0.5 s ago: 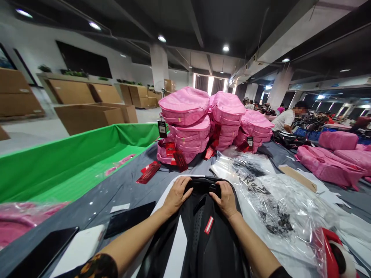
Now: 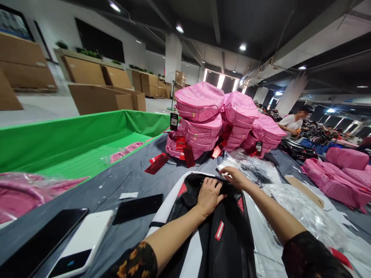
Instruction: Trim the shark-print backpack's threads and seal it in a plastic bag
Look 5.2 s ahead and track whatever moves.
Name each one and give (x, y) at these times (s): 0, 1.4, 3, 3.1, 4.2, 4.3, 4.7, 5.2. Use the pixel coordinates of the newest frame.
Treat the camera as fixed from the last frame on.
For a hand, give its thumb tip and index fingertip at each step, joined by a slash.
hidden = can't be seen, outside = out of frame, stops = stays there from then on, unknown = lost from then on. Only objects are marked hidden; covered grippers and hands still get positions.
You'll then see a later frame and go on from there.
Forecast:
black and white backpack: (206, 236) (199, 234) (198, 240) (198, 238) (201, 228) stops
left hand: (225, 192)/(222, 181) (186, 173)/(190, 172) (210, 185)/(204, 181) (212, 188)/(205, 181) (207, 187)/(207, 177) (205, 185)/(205, 177) (216, 271)/(208, 268) (205, 229)/(211, 212)
right hand: (223, 177)/(215, 176) (236, 180)/(236, 185) (210, 186)/(214, 183) (209, 185)/(215, 183) (208, 212)/(207, 196) (206, 218)/(206, 202) (209, 207)/(208, 195) outside

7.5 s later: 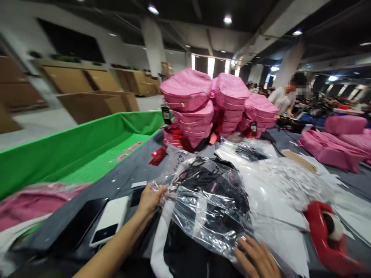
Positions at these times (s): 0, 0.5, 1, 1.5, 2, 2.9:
clear plastic bag: (206, 197) (210, 191) (214, 184) (199, 191) (194, 193) (195, 191)

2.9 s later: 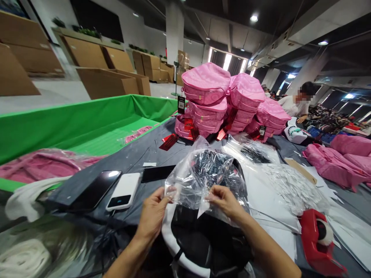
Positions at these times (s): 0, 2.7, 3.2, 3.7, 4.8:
black and white backpack: (208, 210) (208, 210) (216, 186) (221, 170) (223, 170)
clear plastic bag: (206, 178) hidden hidden (215, 187) (210, 184)
red hang tags with white sheet: hidden hidden hidden (239, 242) (229, 251)

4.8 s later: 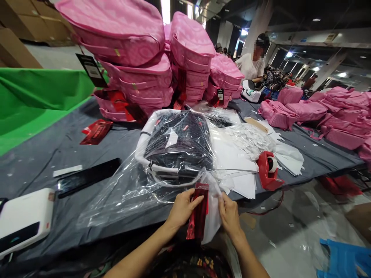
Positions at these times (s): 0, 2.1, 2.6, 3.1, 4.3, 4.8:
clear plastic bag: (168, 162) (193, 138) (175, 161) (178, 166) (172, 173) (174, 171)
right hand: (219, 194)/(214, 197) (235, 166)/(227, 165) (240, 189)/(237, 186) (234, 201)/(236, 205) (235, 183)/(231, 189) (232, 176)/(232, 185)

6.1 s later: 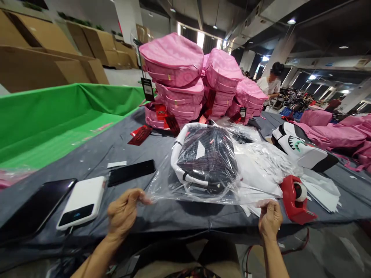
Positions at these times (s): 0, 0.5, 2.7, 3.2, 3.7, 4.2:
strip of clear tape: hidden hidden hidden (303, 206) (295, 218) (213, 194)
left hand: (137, 189)/(142, 196) (189, 185)/(184, 172) (205, 183)/(199, 193) unknown

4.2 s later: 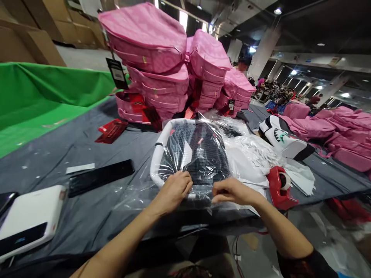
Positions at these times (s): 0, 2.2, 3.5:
strip of clear tape: hidden (299, 201) (175, 168)
left hand: (194, 180)/(189, 191) (164, 182)/(160, 187) (162, 180)/(158, 187)
right hand: (212, 203)/(219, 200) (301, 198)/(302, 202) (183, 169)/(192, 164)

